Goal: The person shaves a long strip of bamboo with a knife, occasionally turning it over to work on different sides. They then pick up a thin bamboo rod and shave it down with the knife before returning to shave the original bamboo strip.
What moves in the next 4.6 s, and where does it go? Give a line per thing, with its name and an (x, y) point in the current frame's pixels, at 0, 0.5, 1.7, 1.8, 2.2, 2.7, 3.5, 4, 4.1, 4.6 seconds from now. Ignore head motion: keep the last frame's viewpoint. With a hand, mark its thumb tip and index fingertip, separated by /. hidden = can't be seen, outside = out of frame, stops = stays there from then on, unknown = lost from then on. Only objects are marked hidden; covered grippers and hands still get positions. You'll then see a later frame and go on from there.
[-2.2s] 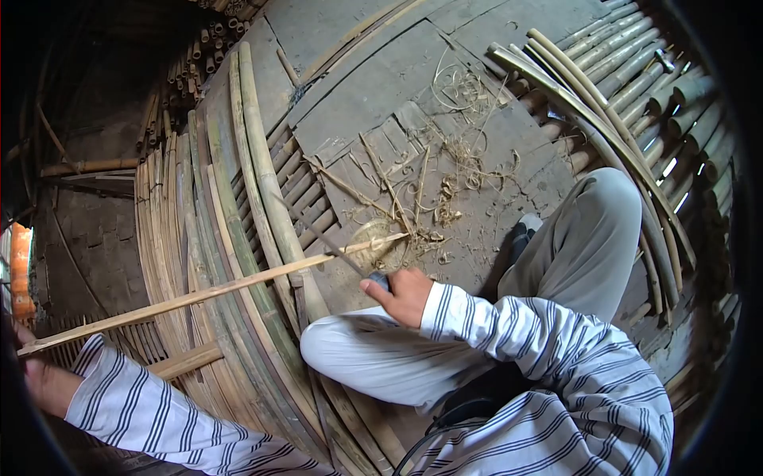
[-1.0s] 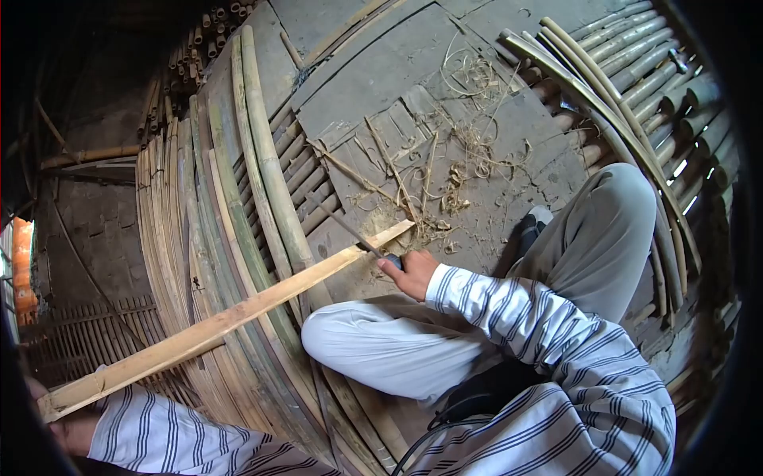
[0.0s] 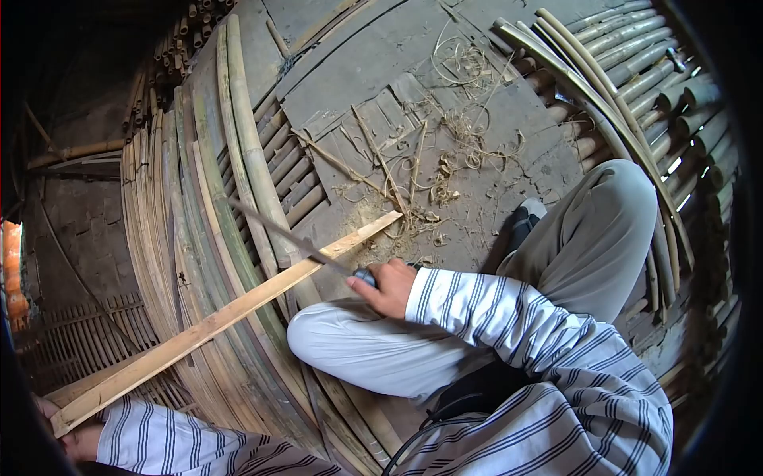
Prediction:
long flat bamboo strip: (236, 309) (231, 306) (97, 329) (80, 328) hidden hidden (31, 302) (27, 331) (33, 340) (39, 335)
long knife with dark handle: (320, 256) (326, 239) (312, 213) (236, 237) hidden hidden hidden hidden hidden hidden
right hand: (353, 281)/(378, 285) (359, 269)/(377, 277) (349, 253)/(370, 275) (280, 284)/(316, 312) unknown

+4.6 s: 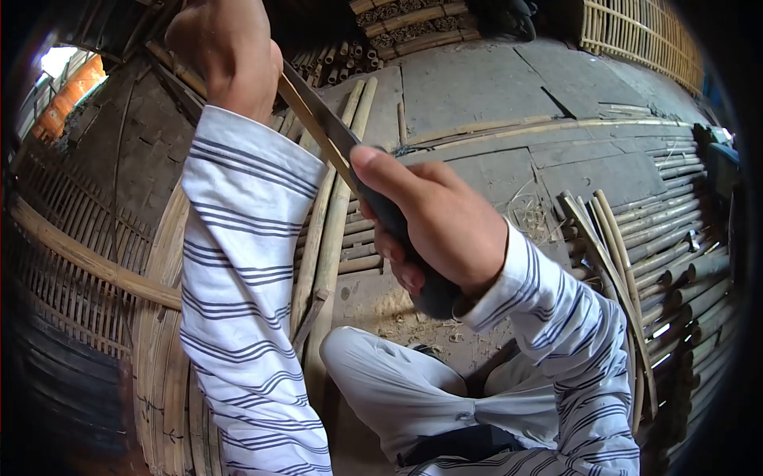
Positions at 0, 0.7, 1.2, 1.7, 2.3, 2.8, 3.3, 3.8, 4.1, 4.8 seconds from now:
long flat bamboo strip: (330, 151) (333, 156) (322, 155) (307, 154) (321, 174) (331, 228) (330, 250) (320, 259) (316, 265) (298, 257)
long knife with dark handle: (351, 149) (361, 171) (373, 213) (386, 230) (409, 235) (388, 259) (408, 281) (425, 291) (401, 287) (428, 299)
left hand: outside outside outside outside/(200, 9) outside/(196, 13) outside/(201, 3) (129, 44)/(135, 65) (116, 63)/(118, 83) (110, 87)/(112, 102) (104, 110)/(103, 127)
right hand: (359, 154)/(376, 223) (374, 181)/(391, 243) (392, 238)/(403, 278) (400, 263)/(413, 295) (424, 269)/(430, 300) (406, 299)/(412, 313) (417, 304)/(420, 325) (424, 307)/(425, 326) (414, 317)/(418, 332) (428, 321)/(435, 340)

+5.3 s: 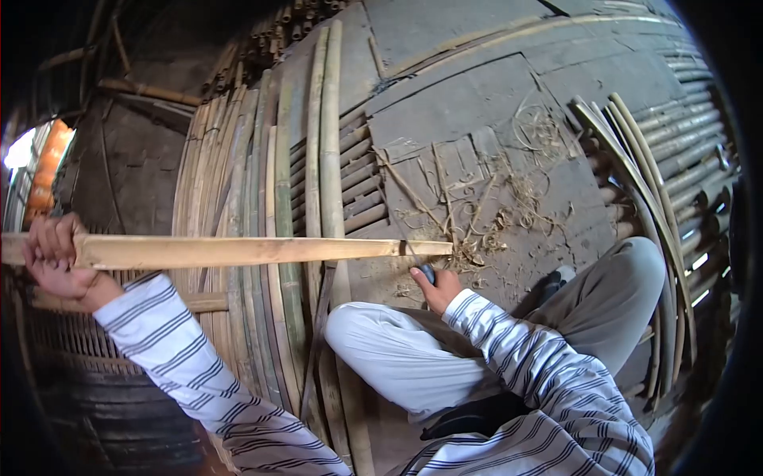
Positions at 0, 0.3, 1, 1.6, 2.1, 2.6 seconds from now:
long flat bamboo strip: (238, 251) (206, 240) (175, 207) (184, 213) (182, 203) (180, 198)
long knife with dark handle: (411, 252) (431, 251) (448, 243) (451, 234) stops
left hand: (28, 239)/(39, 256) (19, 223)/(34, 233) (64, 167)/(73, 157) (23, 202)/(33, 178) (19, 208)/(30, 191) (23, 198)/(32, 197)
right hand: (414, 271)/(426, 286) (427, 266)/(441, 283) (437, 257)/(452, 272) (445, 252)/(459, 262) stops

